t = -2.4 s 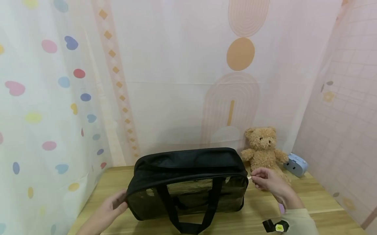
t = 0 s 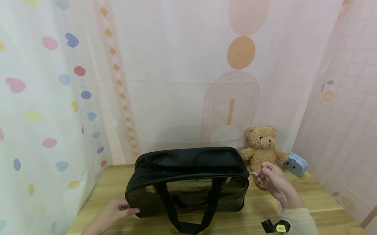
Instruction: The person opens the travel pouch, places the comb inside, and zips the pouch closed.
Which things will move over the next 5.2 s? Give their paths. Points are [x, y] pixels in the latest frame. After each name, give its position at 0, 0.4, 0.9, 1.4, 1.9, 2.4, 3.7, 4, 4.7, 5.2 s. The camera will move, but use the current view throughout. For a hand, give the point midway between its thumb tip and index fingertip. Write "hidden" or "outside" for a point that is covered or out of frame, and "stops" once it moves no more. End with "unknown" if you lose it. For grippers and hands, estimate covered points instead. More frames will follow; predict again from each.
right hand: [251, 169] [252, 167] [251, 164] [249, 165] [248, 165] [248, 166] [243, 168] [242, 168] [239, 167] [234, 167]

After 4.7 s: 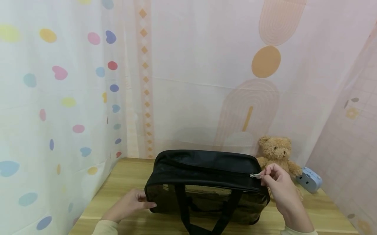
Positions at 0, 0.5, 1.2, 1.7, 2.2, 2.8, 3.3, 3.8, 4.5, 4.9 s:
right hand: [254, 173] [249, 173] [244, 172] [240, 172] [236, 171] [234, 170] [231, 170] [231, 172] [224, 166] [224, 167]

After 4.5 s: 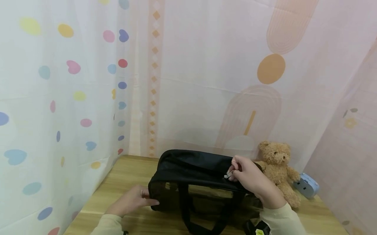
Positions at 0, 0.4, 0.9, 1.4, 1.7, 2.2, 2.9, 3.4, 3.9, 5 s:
right hand: [227, 168] [226, 168] [224, 177] [218, 175] [214, 172] [209, 167] [201, 163] [194, 161] [187, 158] [172, 159]

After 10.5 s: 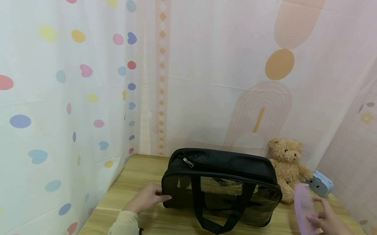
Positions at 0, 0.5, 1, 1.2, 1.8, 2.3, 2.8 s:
purple comb: [305, 210] [302, 201] [300, 191] [300, 184] [304, 169] [308, 156] hidden
right hand: [298, 205] [298, 195] [295, 184] [295, 181] [299, 168] [301, 158] unknown

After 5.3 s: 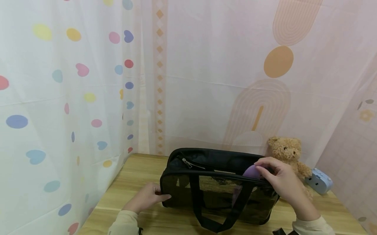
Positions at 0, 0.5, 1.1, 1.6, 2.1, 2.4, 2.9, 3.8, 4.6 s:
purple comb: [249, 178] [217, 199] stops
right hand: [246, 166] [245, 161] [200, 157] [180, 164] [181, 166] [182, 165] [185, 157] [194, 155] [207, 155]

